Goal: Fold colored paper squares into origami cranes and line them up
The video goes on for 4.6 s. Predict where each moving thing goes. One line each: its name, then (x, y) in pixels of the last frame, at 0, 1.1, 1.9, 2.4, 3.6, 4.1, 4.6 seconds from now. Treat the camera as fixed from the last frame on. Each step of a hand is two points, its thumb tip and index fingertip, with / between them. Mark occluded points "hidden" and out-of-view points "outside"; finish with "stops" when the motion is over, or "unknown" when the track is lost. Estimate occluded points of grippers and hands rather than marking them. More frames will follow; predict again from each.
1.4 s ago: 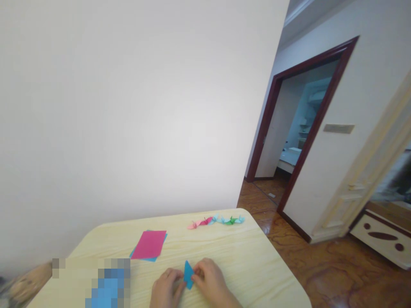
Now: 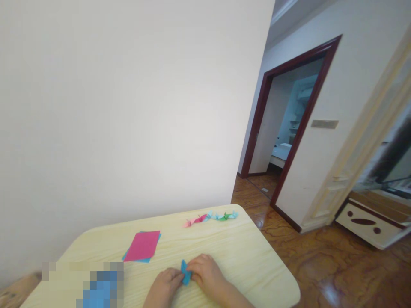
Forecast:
left hand: (181, 280)/(187, 279) (185, 284)/(190, 279) (186, 268)/(186, 273) (184, 270)/(192, 259) (175, 283)/(190, 263) (178, 298)/(183, 274) unknown
right hand: (190, 277)/(185, 275) (194, 275)/(189, 275) (198, 266)/(196, 269) (198, 267)/(196, 265) (205, 291)/(206, 265) (193, 283)/(187, 285) (195, 289)/(187, 286)

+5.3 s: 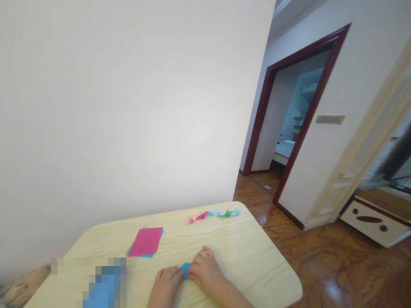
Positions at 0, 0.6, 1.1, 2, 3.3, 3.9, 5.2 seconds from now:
left hand: (179, 280)/(187, 275) (182, 276)/(185, 278) (182, 273)/(183, 274) (180, 285)/(191, 274) (180, 282)/(190, 275) (180, 278)/(185, 274) (176, 290)/(188, 276)
right hand: (187, 277)/(187, 274) (191, 271)/(189, 273) (190, 271)/(192, 269) (193, 272)/(192, 265) (188, 278)/(187, 276) (188, 272)/(188, 274) (189, 273)/(192, 267)

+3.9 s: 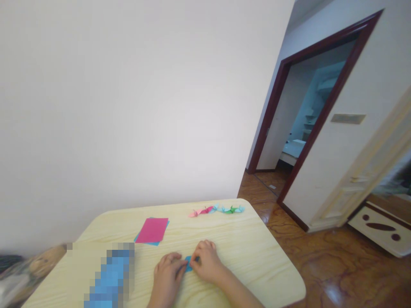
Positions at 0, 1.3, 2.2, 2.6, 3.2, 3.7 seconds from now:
folded blue origami paper: (189, 264) (191, 261) (189, 261) (191, 261) (194, 256) (194, 255)
left hand: (184, 266)/(189, 263) (180, 277)/(192, 265) (183, 266)/(191, 260) (185, 264)/(189, 260) (190, 263)/(196, 255) (188, 263)/(194, 258)
right hand: (192, 262)/(192, 263) (192, 263)/(196, 257) (195, 268)/(190, 260) (198, 257)/(195, 256) (196, 259)/(194, 252) (196, 261)/(196, 258)

